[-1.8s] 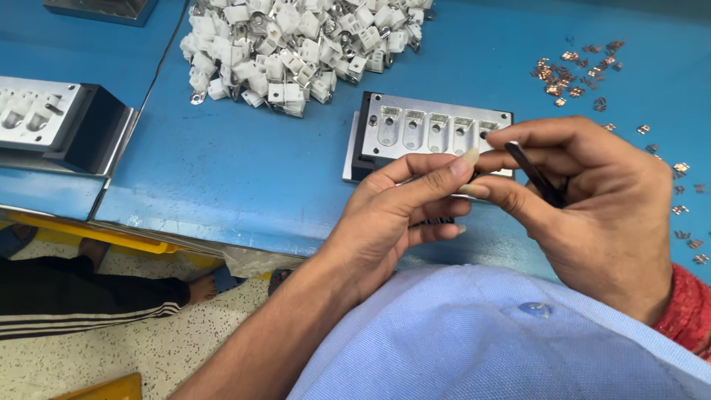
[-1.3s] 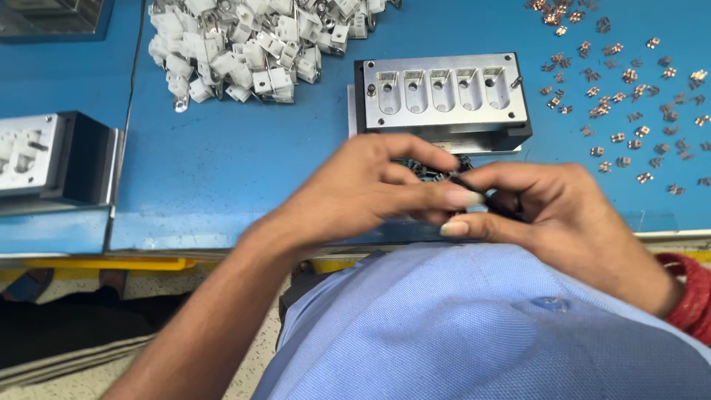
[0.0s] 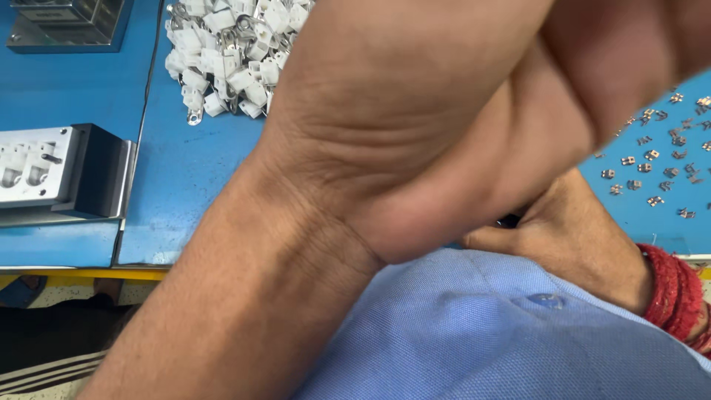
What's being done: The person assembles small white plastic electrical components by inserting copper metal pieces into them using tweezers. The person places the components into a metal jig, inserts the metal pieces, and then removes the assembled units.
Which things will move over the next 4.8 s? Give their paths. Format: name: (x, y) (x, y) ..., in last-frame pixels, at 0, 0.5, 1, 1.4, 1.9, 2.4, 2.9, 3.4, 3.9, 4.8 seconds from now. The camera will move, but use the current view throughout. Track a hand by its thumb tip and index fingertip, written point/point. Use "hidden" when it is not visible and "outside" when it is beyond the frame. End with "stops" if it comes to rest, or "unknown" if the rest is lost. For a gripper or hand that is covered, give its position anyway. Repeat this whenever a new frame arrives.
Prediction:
black tweezers: (508, 221) hidden hidden hidden (497, 223) (495, 217) (505, 213) (531, 175) (568, 160) (561, 150)
white plastic housing with metal tab: hidden hidden hidden hidden hidden hidden hidden (535, 48) (520, 47) (529, 68)
left hand: (530, 84)/(466, 50) (651, 113)/(608, 74) (648, 80)/(623, 46) (627, 77)/(617, 56) (591, 20)/(588, 7) (559, 58)/(546, 76) (607, 37)/(543, 79) (604, 46)/(547, 76) (578, 44)/(550, 66) (541, 92)/(524, 67)
right hand: (458, 218)/(441, 190) (453, 226)/(439, 196) (457, 229)/(441, 198) (454, 231)/(442, 199) (448, 243)/(443, 222) (450, 242)/(441, 222) (458, 229)/(452, 205) (484, 186)/(489, 168) (512, 155)/(523, 146) (507, 153)/(519, 133)

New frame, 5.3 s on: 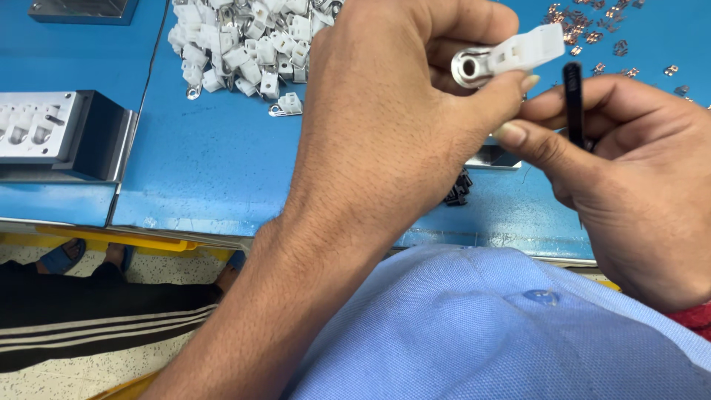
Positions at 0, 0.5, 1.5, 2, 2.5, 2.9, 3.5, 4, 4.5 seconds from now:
black tweezers: (577, 133) (630, 95) (618, 161) (593, 147) (626, 102) (641, 128) outside (689, 180) (606, 195)
white plastic housing with metal tab: (513, 56) (437, 58) (452, 147) (459, 154) (393, 65) (414, 84) (400, 94) stops
small black plastic insert: (514, 118) (517, 75) hidden hidden hidden hidden hidden hidden hidden
small copper clip: hidden (531, 81) (460, 144) hidden hidden hidden hidden hidden hidden
left hand: (520, 71)/(502, 31) (443, 72)/(445, 27) (470, 168)/(471, 139) (473, 175)/(484, 140) (410, 75)/(392, 47) (401, 105)/(380, 67) (405, 182)/(408, 165) (411, 179)/(414, 167) (429, 159)/(438, 160)
right hand: (511, 131)/(526, 117) (516, 101)/(558, 82) (571, 171)/(579, 156) (560, 142)/(579, 125) (639, 87)/(627, 77) (637, 109)/(642, 94) (682, 158)/(683, 158) (631, 181)/(653, 175) (543, 201)/(554, 194)

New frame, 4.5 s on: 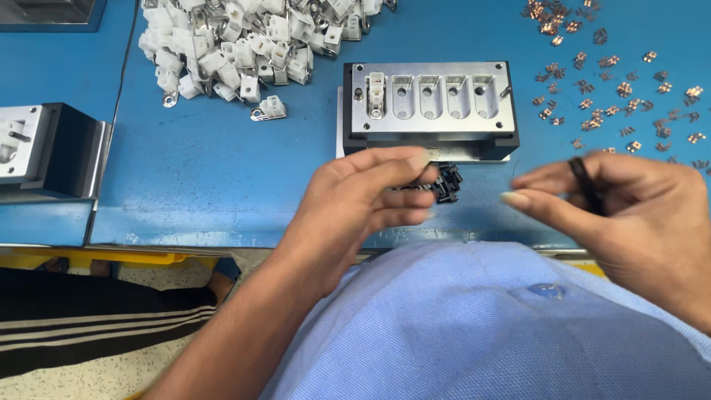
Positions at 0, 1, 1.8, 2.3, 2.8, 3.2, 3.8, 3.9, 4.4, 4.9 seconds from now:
black tweezers: (589, 189) (504, 183) (534, 196) (515, 216) (512, 205) (509, 208) (515, 207) (511, 206) (516, 203) (606, 117)
white plastic housing with metal tab: (269, 108) (291, 109) hidden (532, 11) (532, 10) (528, 24) (570, 21) (577, 20) (609, 18) (471, 96)
small black plastic insert: hidden hidden (494, 217) hidden hidden hidden (475, 219) (472, 218) (476, 215) (510, 126)
left hand: (412, 161)/(422, 162) (310, 115)/(294, 97) (470, 61)/(491, 42) (511, 65)/(501, 13) (532, 29)/(486, 41) (524, 50)/(476, 61) (565, 35)/(516, 67) (570, 32)/(526, 53) outside/(581, 2) (489, 110)/(496, 63)
right hand: (528, 198)/(539, 190) (457, 209)/(462, 201) (482, 222)/(488, 207) (484, 243)/(494, 237) (474, 234)/(493, 232) (471, 236)/(487, 233) (469, 233)/(487, 234) (470, 233)/(487, 235) (470, 227)/(490, 225) (516, 151)/(521, 132)

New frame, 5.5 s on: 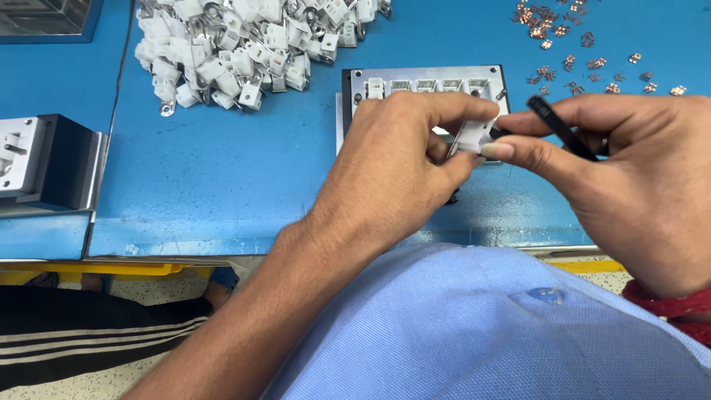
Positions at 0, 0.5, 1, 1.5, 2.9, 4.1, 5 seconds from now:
black tweezers: (569, 136) (581, 131) (555, 174) (591, 134) (698, 158) (636, 173) (537, 225)
white plastic housing with metal tab: (472, 136) (480, 155) (444, 152) (443, 158) (405, 90) stops
left hand: (469, 152)/(491, 105) (499, 191)/(509, 144) (464, 169)/(463, 144) (460, 175)/(462, 149) (419, 195)/(416, 172) (424, 178)/(428, 183) (474, 224)/(472, 240)
right hand: (502, 142)/(516, 122) (517, 170)/(525, 162) (538, 176)/(531, 163) (570, 131)/(564, 123) (654, 176)/(653, 191) (591, 186)/(588, 178) (484, 254)/(491, 232)

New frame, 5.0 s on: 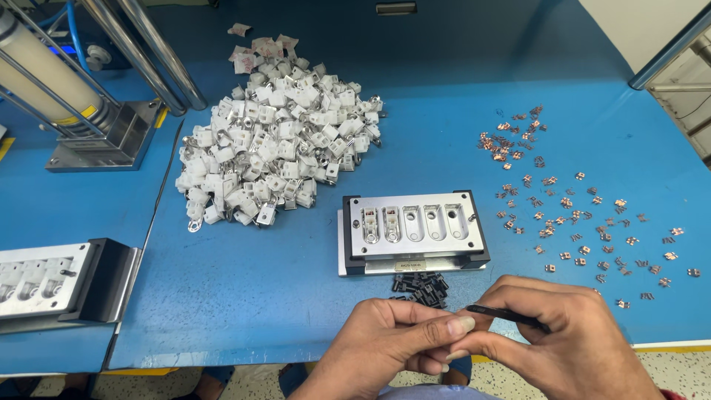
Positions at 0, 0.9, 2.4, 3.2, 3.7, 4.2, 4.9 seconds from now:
black tweezers: (513, 317) (498, 316) (580, 207) (662, 172) hidden hidden hidden
white plastic housing with metal tab: (306, 194) (303, 200) (481, 214) (518, 175) (614, 115) (622, 97) (611, 101)
small black plastic insert: hidden (464, 334) hidden (568, 174) hidden hidden hidden
left hand: (456, 320)/(459, 332) (311, 213)/(308, 189) (476, 229)/(494, 159) (504, 195)/(502, 87) (524, 183)/(506, 63) (562, 168)/(554, 54) (563, 163)/(554, 65)
right hand: (471, 344)/(476, 323) (456, 361)/(464, 329) (505, 226)/(523, 208) (536, 189)/(554, 173) (575, 159)/(576, 140) (619, 149)/(611, 128) (629, 154)/(621, 130)

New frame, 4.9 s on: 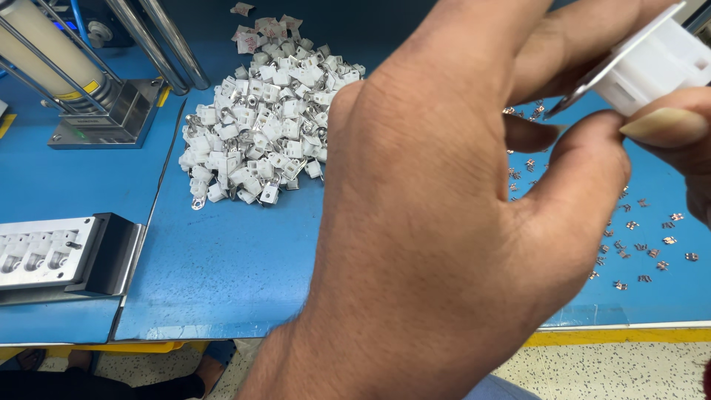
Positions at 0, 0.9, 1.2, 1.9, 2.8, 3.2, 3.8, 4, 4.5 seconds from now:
black tweezers: hidden hidden hidden hidden hidden (649, 162) (627, 188) (620, 187) (616, 207)
white plastic housing with metal tab: (647, 67) (605, 94) (546, 75) (557, 82) (501, 158) (499, 174) (482, 187) (468, 199) (448, 207)
small black plastic insert: hidden hidden (661, 80) (658, 89) (596, 119) (528, 171) hidden hidden hidden
small copper clip: hidden hidden hidden hidden hidden hidden (500, 180) (482, 194) hidden
left hand: (606, 115)/(600, 17) (584, 110)/(563, 48) (523, 38)/(539, 83) (578, 83)/(543, 75) (513, 171)/(508, 138) (507, 188)/(525, 148) (505, 204)/(499, 170) (486, 219)/(486, 189) (453, 220)/(458, 189)

